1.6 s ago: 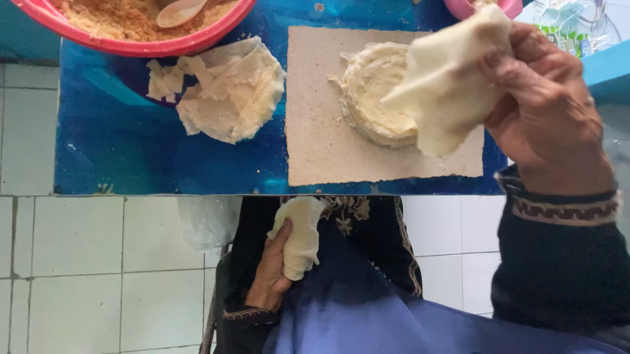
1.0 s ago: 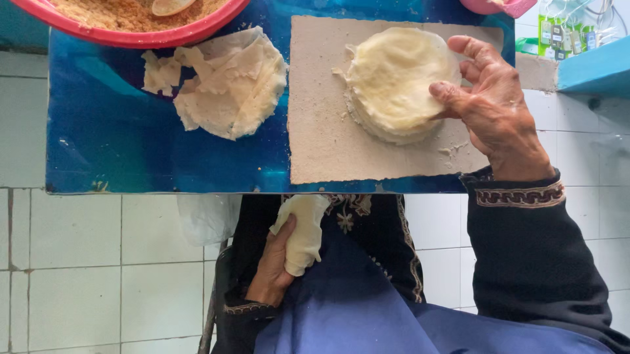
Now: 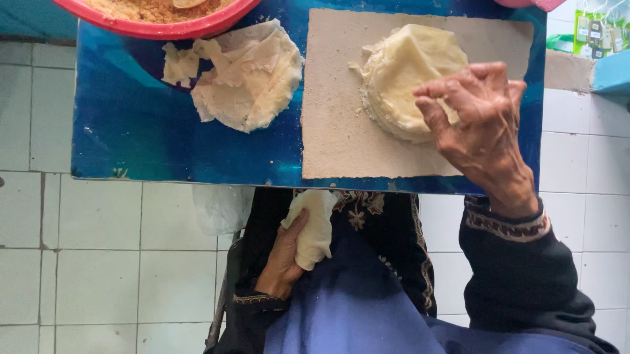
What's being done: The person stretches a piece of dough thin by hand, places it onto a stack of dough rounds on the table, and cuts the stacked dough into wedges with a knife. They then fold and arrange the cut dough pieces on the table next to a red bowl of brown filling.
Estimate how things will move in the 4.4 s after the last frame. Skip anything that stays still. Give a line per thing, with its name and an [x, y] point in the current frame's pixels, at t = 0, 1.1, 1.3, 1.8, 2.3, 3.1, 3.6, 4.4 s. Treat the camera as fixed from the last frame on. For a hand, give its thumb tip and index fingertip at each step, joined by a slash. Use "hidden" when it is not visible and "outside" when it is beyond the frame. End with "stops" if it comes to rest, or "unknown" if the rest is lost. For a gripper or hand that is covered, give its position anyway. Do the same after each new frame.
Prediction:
thin translucent dough sheet: [312, 226] [371, 246] [367, 243] [371, 232] [373, 246] [306, 239] [203, 25] [203, 25]
thin pale dough sheet: hidden hidden hidden hidden [402, 228] [527, 213] [500, 186] [507, 74]
left hand: [304, 210]/[315, 203] [355, 271]/[370, 245] [369, 279]/[376, 241] [373, 269]/[381, 233] [375, 252]/[385, 236] [286, 236]/[302, 210] outside [498, 27]/[492, 13]
right hand: [419, 107]/[422, 91] [394, 262]/[396, 244] [400, 275]/[413, 253] [389, 274]/[395, 260] [430, 230]/[419, 223] [547, 218]/[561, 202] [542, 199]/[548, 169] [543, 66]/[545, 35]

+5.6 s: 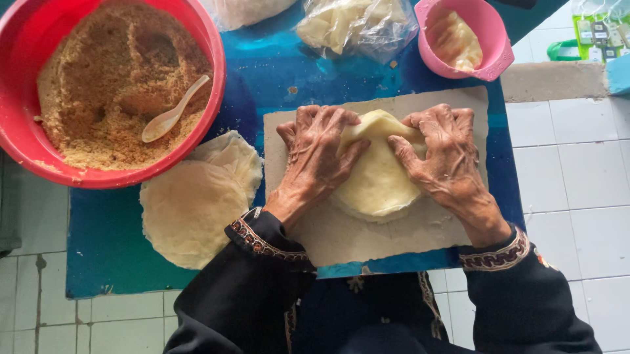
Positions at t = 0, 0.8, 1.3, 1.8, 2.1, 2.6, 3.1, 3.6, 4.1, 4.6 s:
stack of round dough sheets: [379, 172] [379, 172] [401, 170] [402, 149] [459, 170] [405, 244] [406, 300] [395, 330] [383, 340] [381, 336]
thin pale dough sheet: [379, 163] [384, 195] hidden hidden hidden hidden hidden hidden hidden hidden
left hand: [365, 147]/[355, 121] [371, 166]/[366, 145] [368, 161]/[358, 148] [376, 253]/[368, 227] [409, 291]/[410, 249] [330, 280]/[397, 263] [368, 340]/[402, 313] outside/[392, 326] outside/[384, 334] outside/[383, 328]
right hand: [393, 144]/[405, 123] [394, 255]/[390, 224] [391, 232]/[387, 224] [426, 192]/[420, 177] [472, 187]/[458, 184] [406, 343]/[396, 338] [424, 339]/[427, 337] outside/[443, 309] outside/[443, 347] [433, 352]/[450, 344]

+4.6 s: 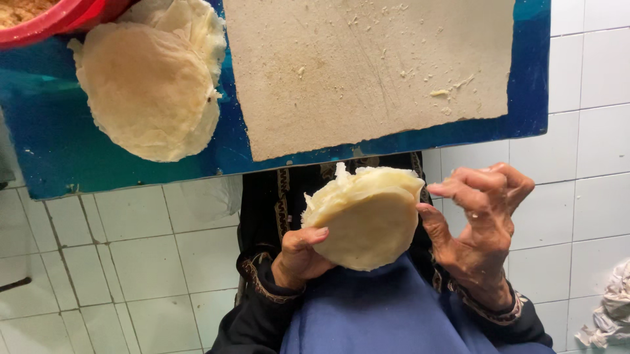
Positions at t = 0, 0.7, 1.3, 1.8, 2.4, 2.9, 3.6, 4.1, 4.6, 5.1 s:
stack of round dough sheets: [364, 218] [360, 216] [363, 222] [361, 218] [362, 226] [349, 227] [351, 223] [352, 226] stops
left hand: [323, 231]/[360, 196] [321, 246]/[357, 205] [318, 248]/[357, 201] [341, 221]/[363, 207] [352, 238]/[366, 211] [336, 236]/[353, 214] [331, 234]/[347, 211] [337, 250]/[352, 216] [324, 259]/[346, 216] [314, 225]/[344, 219]
right hand: [413, 202]/[436, 186] [390, 231]/[396, 226] [395, 219]/[407, 208] [403, 211]/[418, 184] [402, 224]/[409, 207] [391, 234]/[396, 211] [406, 208]/[404, 196] [389, 218]/[399, 201] [396, 214]/[404, 204] [403, 221]/[406, 208]

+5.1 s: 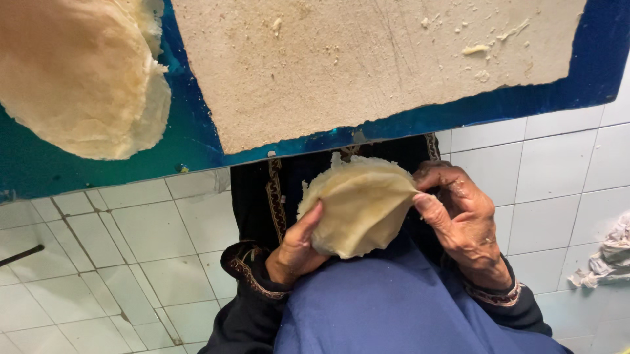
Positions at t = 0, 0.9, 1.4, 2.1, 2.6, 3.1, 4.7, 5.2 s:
stack of round dough sheets: [358, 206] [363, 203] [393, 200] [403, 193] [392, 184] [391, 204] outside outside
left hand: [318, 202]/[351, 190] [322, 206]/[354, 191] [331, 197]/[375, 186] [346, 185]/[381, 169] [346, 185]/[379, 173] [363, 213]/[389, 196] outside outside
right hand: [417, 198]/[420, 183] [418, 215]/[408, 193] [462, 221]/[470, 203] [448, 217]/[444, 170] [421, 197]/[428, 171] [413, 232]/[430, 169] outside unknown

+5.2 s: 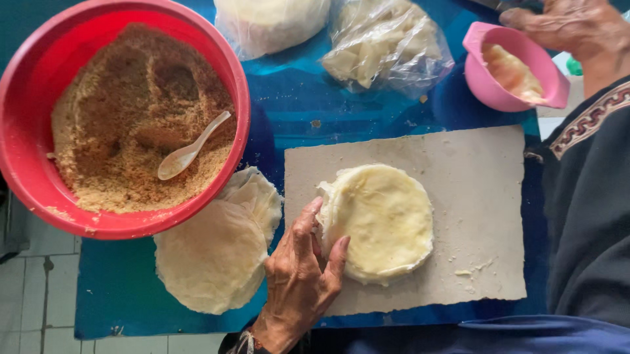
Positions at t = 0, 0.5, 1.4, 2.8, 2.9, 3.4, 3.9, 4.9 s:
black-handled knife: hidden hidden [425, 291] [403, 309] [403, 314] [403, 325] [409, 315] [416, 322]
left hand: [344, 241]/[315, 198] [347, 244]/[329, 211] [344, 267]/[323, 227] [360, 277]/[347, 244] [359, 277]/[345, 247] [352, 278]/[343, 253] [341, 266]/[321, 236] [348, 276]/[347, 273]

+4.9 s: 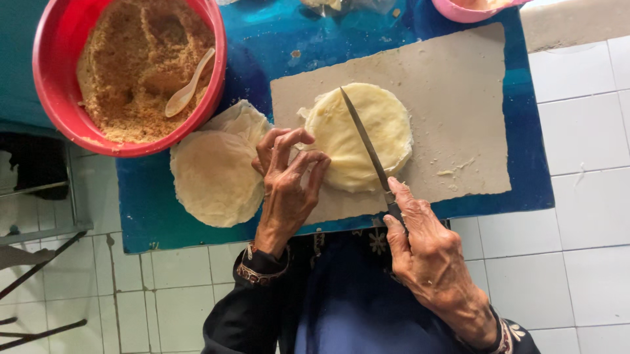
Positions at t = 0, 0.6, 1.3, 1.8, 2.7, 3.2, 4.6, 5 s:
black-handled knife: [384, 183] [401, 197] [399, 174] [388, 178] [381, 178] [380, 171] [382, 166] [378, 172]
left hand: [328, 166]/[324, 160] [354, 179]/[355, 173] [342, 153]/[329, 110] [355, 162]/[343, 115] [322, 152]/[284, 106] [356, 149]/[343, 106] [372, 166]/[353, 121] [375, 182]/[355, 125]
right hand: [389, 221]/[395, 179] [410, 238]/[417, 199] [403, 209]/[409, 170] [396, 211]/[398, 170] [385, 217]/[391, 174] [385, 211]/[390, 163] [388, 210]/[390, 164] [384, 217]/[390, 167]

